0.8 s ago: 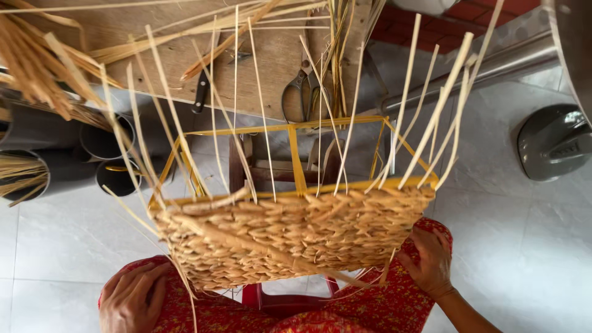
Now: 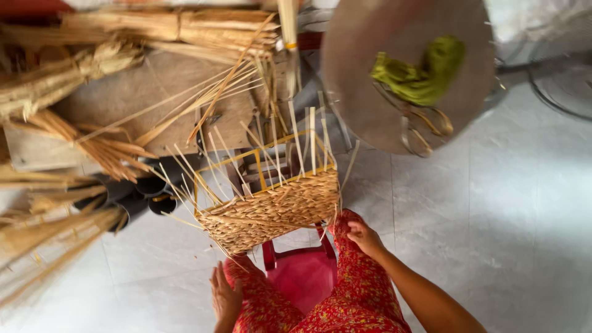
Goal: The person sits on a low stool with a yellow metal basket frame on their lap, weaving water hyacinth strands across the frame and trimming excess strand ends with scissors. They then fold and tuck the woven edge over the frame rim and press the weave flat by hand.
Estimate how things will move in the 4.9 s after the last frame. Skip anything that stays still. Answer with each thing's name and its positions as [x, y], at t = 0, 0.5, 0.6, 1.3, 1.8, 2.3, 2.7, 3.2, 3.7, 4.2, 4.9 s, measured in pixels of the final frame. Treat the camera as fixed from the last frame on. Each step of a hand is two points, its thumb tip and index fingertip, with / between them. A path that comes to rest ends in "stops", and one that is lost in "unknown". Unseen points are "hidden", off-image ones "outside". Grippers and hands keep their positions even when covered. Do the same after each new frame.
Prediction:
left hand: [241, 273]/[218, 253] [274, 274]/[274, 246] [306, 263]/[305, 236] [511, 280]/[506, 267] [548, 267]/[532, 256] outside outside outside outside outside outside
right hand: [341, 228]/[344, 213] [412, 294]/[413, 281] [431, 298]/[431, 286] outside outside outside outside outside outside outside outside

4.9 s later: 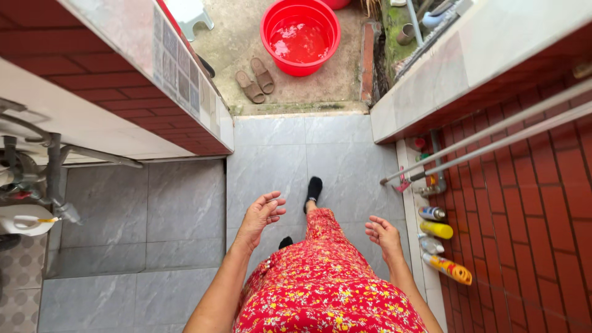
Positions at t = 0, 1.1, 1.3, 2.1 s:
left hand: [275, 202]/[279, 195] [220, 32]/[222, 35] [207, 16]/[210, 20] outside
right hand: [371, 218]/[368, 212] [301, 27]/[300, 28] [288, 13]/[286, 13] outside

